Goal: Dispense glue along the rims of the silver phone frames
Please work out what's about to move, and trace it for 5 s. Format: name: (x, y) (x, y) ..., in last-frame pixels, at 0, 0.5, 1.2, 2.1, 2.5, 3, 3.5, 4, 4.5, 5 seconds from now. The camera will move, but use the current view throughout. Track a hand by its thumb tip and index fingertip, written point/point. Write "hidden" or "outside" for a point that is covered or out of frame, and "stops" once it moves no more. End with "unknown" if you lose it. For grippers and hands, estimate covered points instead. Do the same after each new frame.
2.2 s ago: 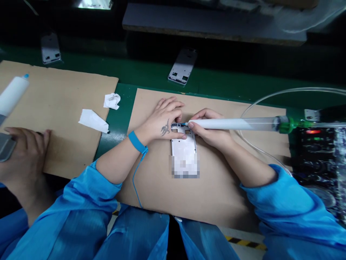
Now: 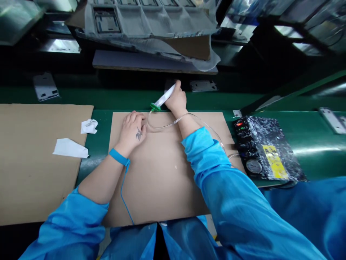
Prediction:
white glue syringe with green cap: (164, 97) (186, 141) (189, 157) (203, 141) (198, 145) (196, 144) (196, 144) (197, 144) (198, 143) (199, 142)
silver phone frame: (171, 86) (171, 129) (166, 147) (158, 166) (159, 163) stops
left hand: (144, 126)/(145, 120) (144, 127)/(128, 108) (157, 147)/(153, 138) (164, 156)/(158, 142) stops
right hand: (164, 94)/(170, 79) (176, 138)/(181, 117) (170, 150)/(163, 139) (168, 144)/(173, 138) (162, 147)/(167, 140) stops

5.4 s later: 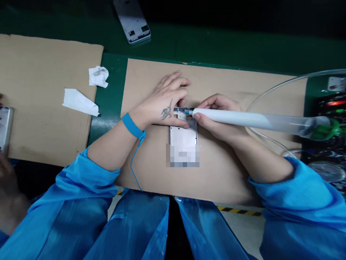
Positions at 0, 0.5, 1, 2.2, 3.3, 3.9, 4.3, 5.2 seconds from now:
white glue syringe with green cap: (259, 121) (261, 121) (261, 121) (253, 122) (261, 120) (241, 116) (261, 64) (220, 136)
silver phone frame: (184, 137) (184, 137) (184, 137) (184, 137) (184, 137) (208, 112) (260, 40) (344, 34)
silver phone frame: (132, 20) (132, 20) (132, 20) (132, 20) (132, 20) (132, 20) (132, 20) (186, 121)
left hand: (186, 129)/(179, 110) (188, 130)/(179, 109) (187, 130)/(180, 109) (188, 131)/(181, 110) (190, 132)/(180, 110) (179, 95)/(174, 74) (178, 96)/(173, 75) (166, 80)/(169, 67)
right hand: (188, 115)/(199, 110) (189, 115)/(199, 110) (189, 113)/(200, 109) (186, 116)/(196, 108) (189, 112)/(200, 108) (211, 97)/(222, 78) (254, 43)/(277, 20) (197, 128)/(205, 101)

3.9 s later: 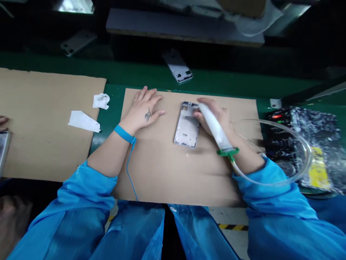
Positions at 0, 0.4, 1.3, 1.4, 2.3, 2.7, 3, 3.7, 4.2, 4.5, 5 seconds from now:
white glue syringe with green cap: (215, 127) (224, 89) (201, 143) (198, 135) (219, 128) (217, 128) (217, 129) (221, 127) (223, 127) stops
silver phone frame: (188, 125) (217, 76) (243, 83) stops
silver phone frame: (178, 66) (178, 66) (171, 133) (167, 131) (172, 144) stops
left hand: (166, 113)/(162, 98) (166, 114)/(161, 98) (155, 102)/(157, 94) (163, 115)/(166, 105) (176, 136)/(167, 122) stops
right hand: (191, 114)/(197, 100) (216, 76)/(226, 64) (183, 138)/(185, 117) (182, 133)/(186, 113) (175, 124)/(179, 120) (173, 124)/(179, 120) (174, 125)/(179, 120) (175, 125)/(180, 121) (175, 125)/(180, 121) (175, 125)/(181, 122) (173, 125)/(182, 122)

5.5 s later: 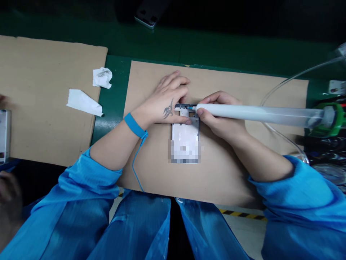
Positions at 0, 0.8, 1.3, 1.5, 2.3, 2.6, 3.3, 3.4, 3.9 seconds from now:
white glue syringe with green cap: (264, 114) (263, 114) (256, 114) (257, 114) (274, 120) (228, 81) (189, 48) (192, 52) (214, 83)
silver phone frame: (185, 134) (185, 134) (185, 133) (187, 133) (188, 136) (230, 86) (297, 8) stops
silver phone frame: (151, 12) (151, 12) (151, 12) (151, 12) (151, 12) (151, 12) (151, 12) outside (222, 12)
left hand: (190, 125)/(182, 106) (188, 125)/(182, 106) (189, 125)/(182, 106) (189, 125)/(182, 106) (191, 102)/(183, 94) (174, 90)/(174, 74) (167, 84)/(169, 72) (167, 84)/(170, 71) (155, 75)/(159, 57)
right hand: (190, 110)/(201, 107) (193, 108)/(200, 106) (190, 109)/(198, 104) (190, 109)/(198, 104) (213, 100)/(211, 96) unknown

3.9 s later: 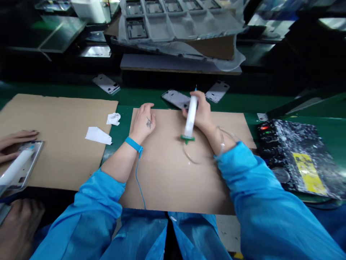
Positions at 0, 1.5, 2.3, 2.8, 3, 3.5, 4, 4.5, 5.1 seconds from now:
white glue syringe with green cap: (191, 118) (212, 144) (213, 143) (216, 142) (217, 142) (219, 141) (220, 140) (218, 140) (216, 140)
silver phone frame: (177, 99) (176, 154) stops
left hand: (152, 115)/(153, 105) (183, 146)/(174, 137) (185, 140)/(174, 136) (182, 145)/(174, 137) (183, 147)/(174, 137) (180, 151)/(175, 136) stops
right hand: (182, 111)/(188, 95) (176, 140)/(181, 136) (176, 140)/(181, 136) (177, 140)/(182, 137) (176, 140)/(182, 136) (176, 141)/(184, 136) (177, 139)/(185, 136) stops

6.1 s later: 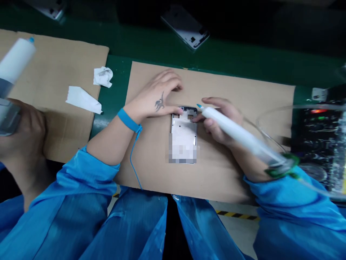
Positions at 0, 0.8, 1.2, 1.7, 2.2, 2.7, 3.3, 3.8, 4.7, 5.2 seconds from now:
white glue syringe with green cap: (242, 137) (209, 52) (204, 47) (215, 110) (206, 130) (261, 111) (242, 119) (243, 120) (246, 119) (250, 117)
silver phone frame: (184, 134) (322, 55) stops
silver phone frame: (185, 27) (185, 27) (194, 28) (186, 94) (175, 123) (181, 132) (183, 135) stops
left hand: (187, 116)/(183, 95) (176, 100)/(174, 89) (173, 102)/(173, 89) (154, 74)/(159, 60) (182, 116)/(183, 86) (184, 128)/(178, 106) (185, 125)/(177, 108) stops
right hand: (198, 122)/(199, 104) (201, 37)/(215, 27) (198, 40)/(219, 21) (196, 110)/(210, 79) (191, 121)/(191, 102) (203, 105)/(197, 104) (186, 112)/(193, 107) (185, 113)/(193, 108) (186, 113)/(194, 110) (188, 114)/(196, 110)

